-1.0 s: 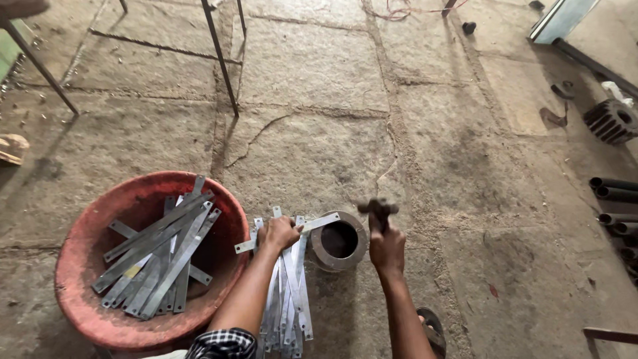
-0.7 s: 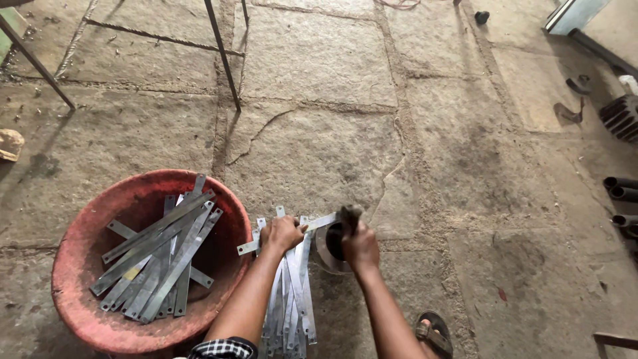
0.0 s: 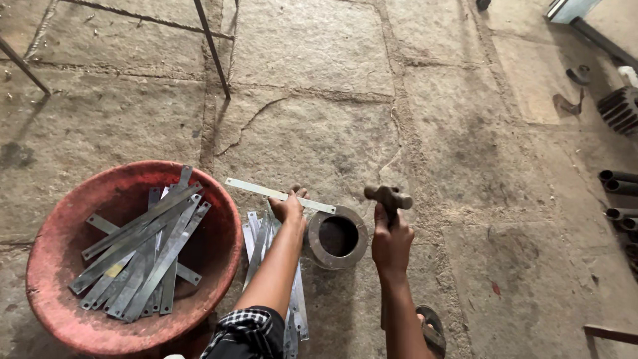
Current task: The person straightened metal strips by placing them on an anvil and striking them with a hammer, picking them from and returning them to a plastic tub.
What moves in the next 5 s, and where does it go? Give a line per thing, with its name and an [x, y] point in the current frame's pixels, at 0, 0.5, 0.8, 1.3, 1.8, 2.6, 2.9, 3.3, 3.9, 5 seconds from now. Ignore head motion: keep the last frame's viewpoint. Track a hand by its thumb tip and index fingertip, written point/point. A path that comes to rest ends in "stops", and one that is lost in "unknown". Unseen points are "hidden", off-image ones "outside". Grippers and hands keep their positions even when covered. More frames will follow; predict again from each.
ball-peen hammer: [389, 211] [357, 216] [345, 214] [391, 236] [388, 241] [387, 245] [383, 204] [367, 211] [387, 223] [359, 221]
flat metal strip with holes: [280, 195] [282, 194] [280, 194] [298, 233] hidden hidden hidden hidden hidden hidden
flat metal strip with holes: [142, 221] [142, 221] [142, 221] [142, 221] [148, 226] [288, 215] [286, 213] [285, 215] [307, 193] [293, 193]
left hand: [292, 191]/[280, 190] [292, 189]/[283, 189] [292, 189]/[283, 188] [305, 247]/[296, 239] [163, 212]/[158, 210] [311, 208]/[302, 206] [308, 208]/[299, 207] [309, 210]/[297, 210] [309, 187]/[301, 185] [294, 188]/[283, 185]
right hand: [380, 207]/[378, 209] [347, 212]/[349, 216] [339, 215]/[349, 223] [378, 233]/[391, 244] [378, 239]/[389, 249] [378, 237]/[386, 252] [373, 201]/[373, 205] [359, 208]/[363, 215] [377, 213]/[377, 229] [351, 216]/[358, 228]

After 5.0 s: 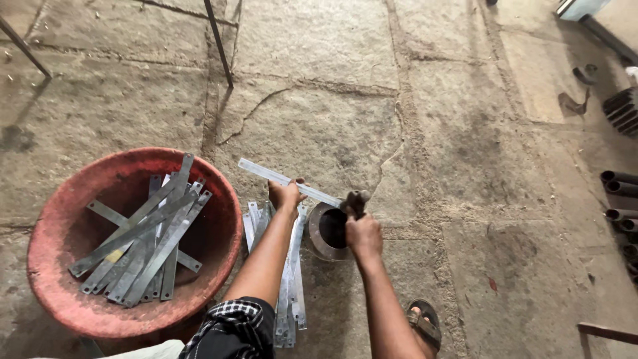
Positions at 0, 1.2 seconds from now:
ball-peen hammer: [357, 213] [389, 238]
left hand: [294, 180]/[282, 177] [149, 227]/[146, 223]
right hand: [350, 209]/[356, 220] [380, 233]/[390, 246]

